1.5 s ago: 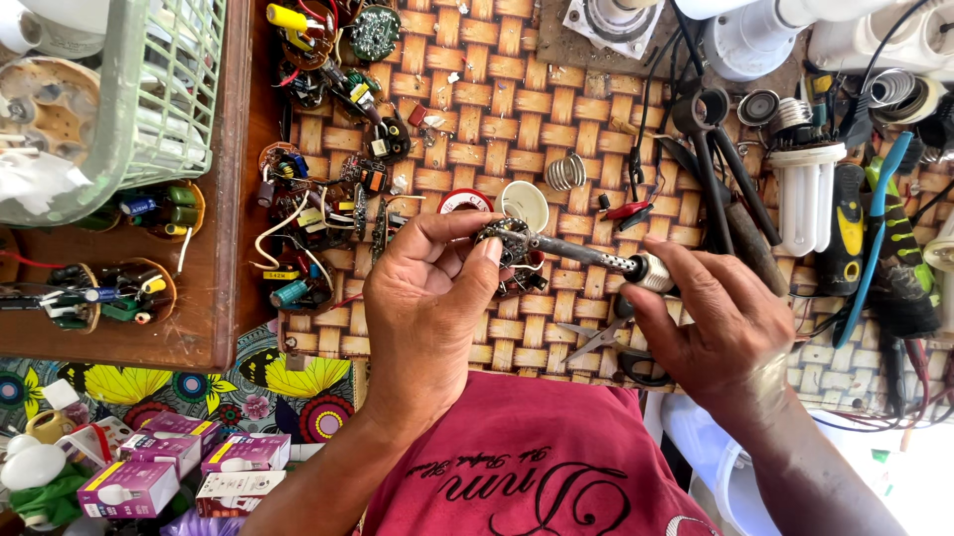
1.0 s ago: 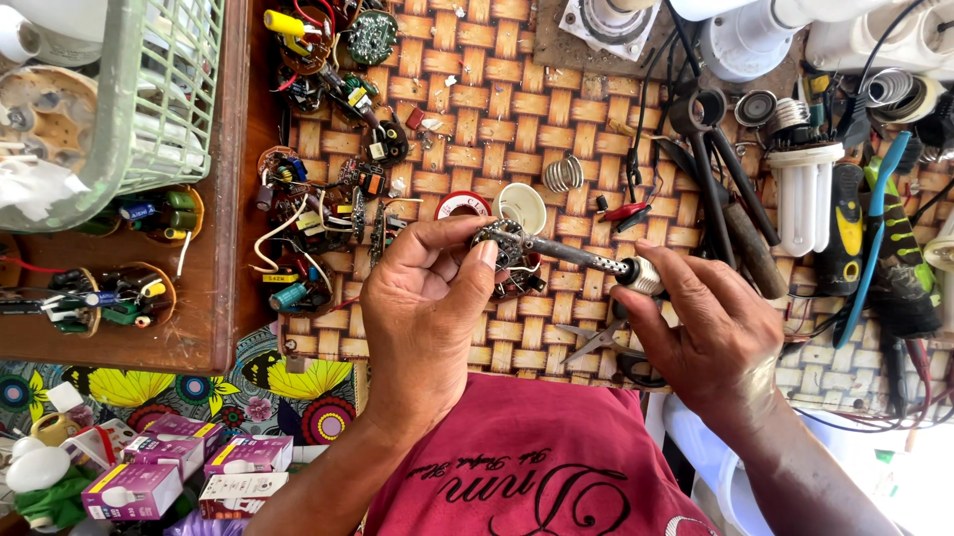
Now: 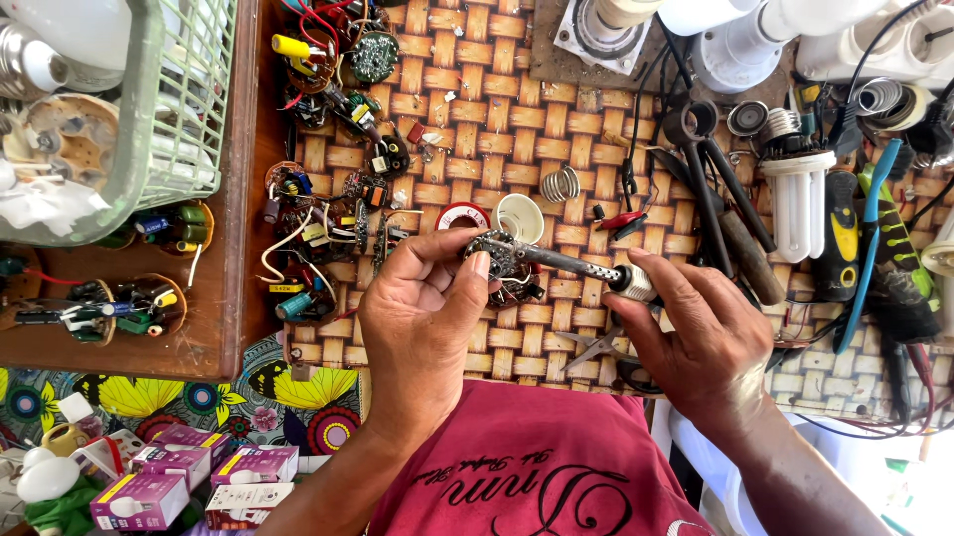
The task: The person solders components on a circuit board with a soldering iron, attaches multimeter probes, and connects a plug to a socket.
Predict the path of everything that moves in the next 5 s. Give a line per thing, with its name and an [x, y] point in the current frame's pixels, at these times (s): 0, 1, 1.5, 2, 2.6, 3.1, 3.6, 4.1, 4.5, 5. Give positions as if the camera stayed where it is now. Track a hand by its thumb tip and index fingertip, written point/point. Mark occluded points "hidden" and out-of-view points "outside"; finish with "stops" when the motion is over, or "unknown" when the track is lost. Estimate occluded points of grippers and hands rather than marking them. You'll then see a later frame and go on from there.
soldering iron: [620, 277] [646, 263] [640, 271] [583, 264] [608, 247] [665, 219] [691, 219] [675, 222] stops
small round circuit board: [493, 253] [502, 267] [507, 274] [536, 285] [511, 289] [462, 227] [476, 198] [492, 208] stops
left hand: [481, 261]/[471, 239] [485, 272]/[488, 244] [492, 292]/[479, 252] [520, 313]/[522, 281] [539, 317]/[514, 257] [484, 241]/[475, 191] [496, 217]/[484, 158] [503, 225]/[509, 170] [498, 222]/[512, 171] [501, 229]/[511, 173]
right hand: [612, 294]/[637, 255] [640, 281]/[664, 244] [623, 291]/[643, 250] [560, 300]/[566, 269] [604, 287]/[594, 248] [663, 246]/[675, 184] [684, 245]/[708, 180] [665, 242]/[688, 187] [667, 237]/[688, 187] [664, 235]/[679, 189]

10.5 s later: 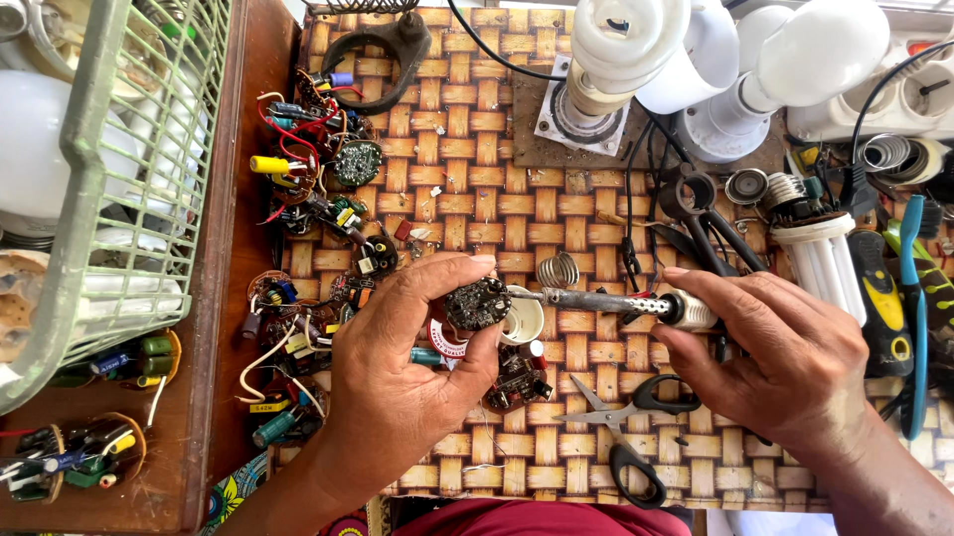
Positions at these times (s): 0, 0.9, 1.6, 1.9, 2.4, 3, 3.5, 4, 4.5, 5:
soldering iron: [669, 307] [670, 306] [674, 308] [677, 316] [668, 321] [663, 327] stops
small round circuit board: [477, 302] [476, 303] [480, 309] [481, 334] [462, 348] [465, 356] [465, 355] [459, 357] stops
left hand: [490, 327]/[479, 267] [483, 323]/[482, 262] [477, 331]/[495, 262] [483, 356]/[483, 289] [475, 370]/[456, 305] [477, 375]/[458, 311] [475, 378]/[459, 312] [468, 377]/[454, 315] [468, 388]/[453, 310] [481, 388]/[452, 311]
right hand: [664, 318]/[677, 274] [657, 323]/[679, 277] [668, 325]/[679, 281] [666, 331]/[682, 287] [657, 336]/[671, 289] [657, 340]/[663, 295] [656, 337]/[663, 298] [645, 340]/[661, 296] [638, 340]/[672, 298] [652, 350]/[682, 308]

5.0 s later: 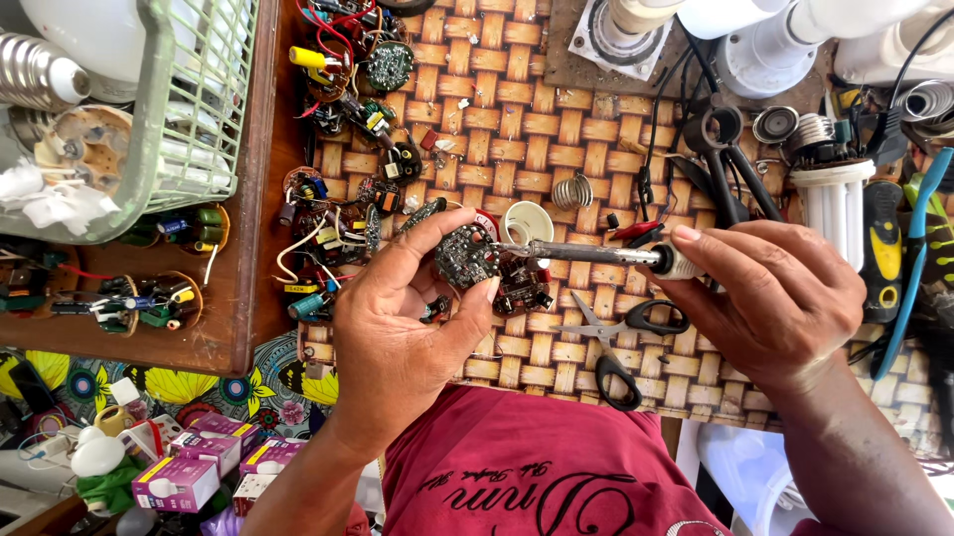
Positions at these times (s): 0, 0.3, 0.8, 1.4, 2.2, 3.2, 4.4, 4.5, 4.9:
left hand: [489, 288]/[470, 217] [493, 290]/[468, 220] [482, 284]/[461, 223] [478, 288]/[455, 226] [484, 284]/[458, 224] [494, 291]/[457, 234] stops
right hand: [649, 274]/[684, 237] [666, 275]/[690, 245] [668, 276]/[689, 246] [656, 273]/[698, 238] [650, 274]/[689, 238] [642, 261]/[693, 232] [637, 270]/[669, 231] [641, 266]/[665, 231] [643, 267]/[665, 223]

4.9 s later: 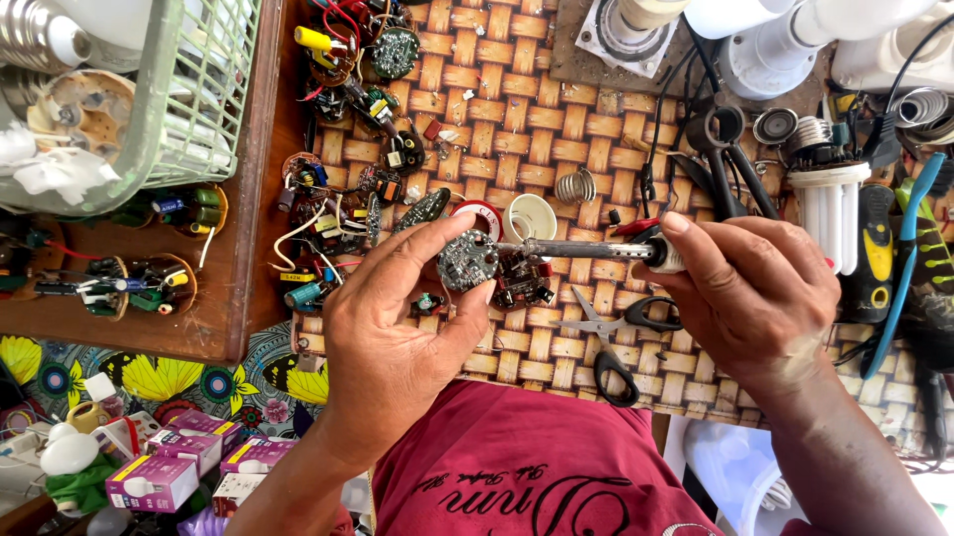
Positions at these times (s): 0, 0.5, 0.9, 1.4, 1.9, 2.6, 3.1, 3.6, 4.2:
left hand: [479, 282]/[464, 220] [464, 287]/[455, 222] [472, 297]/[455, 229] [470, 294]/[457, 223] [468, 294]/[453, 237] stops
right hand: [646, 261]/[670, 217] [647, 261]/[662, 228] [647, 263]/[660, 243] stops

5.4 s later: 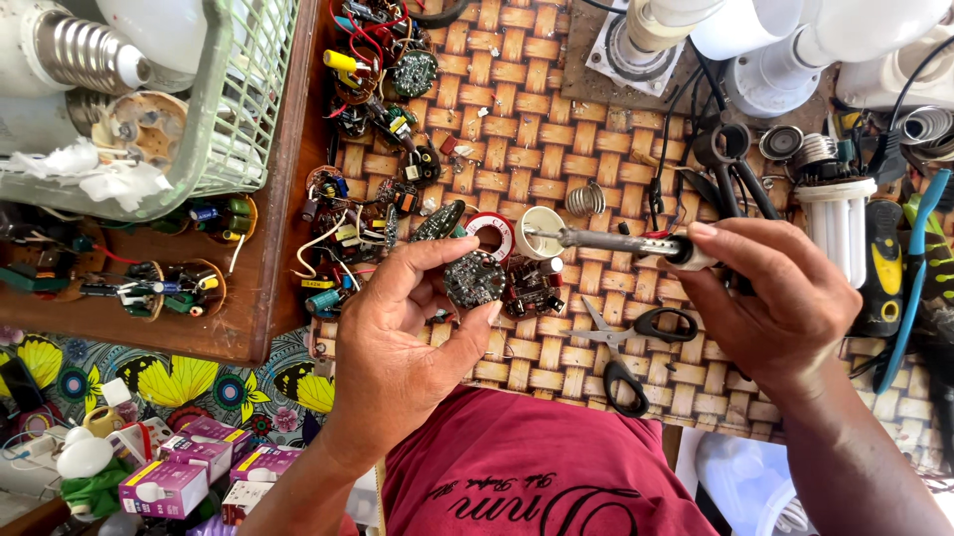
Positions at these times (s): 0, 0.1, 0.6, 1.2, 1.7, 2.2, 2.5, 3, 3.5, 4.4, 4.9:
soldering iron: [678, 249] [677, 248] [681, 245] [670, 254] [663, 260] [650, 269] [649, 269] [644, 271] [648, 273] stops
left hand: [491, 308]/[472, 247] [495, 308]/[473, 244] [493, 291]/[450, 236] [496, 280]/[453, 245] [493, 287]/[458, 242] [486, 294]/[462, 236] [485, 296]/[462, 236] [480, 293]/[459, 235] [481, 294]/[460, 236] [480, 300]/[457, 236] [487, 296]/[455, 238]
right hand: [673, 261]/[704, 234] [673, 261]/[703, 235] [675, 254]/[705, 231] [661, 271]/[690, 234] [661, 281]/[683, 233] [659, 289]/[666, 241] [651, 284]/[666, 241] [642, 285]/[659, 248] [658, 287]/[667, 255] [675, 276]/[666, 277] [681, 284]/[672, 276]

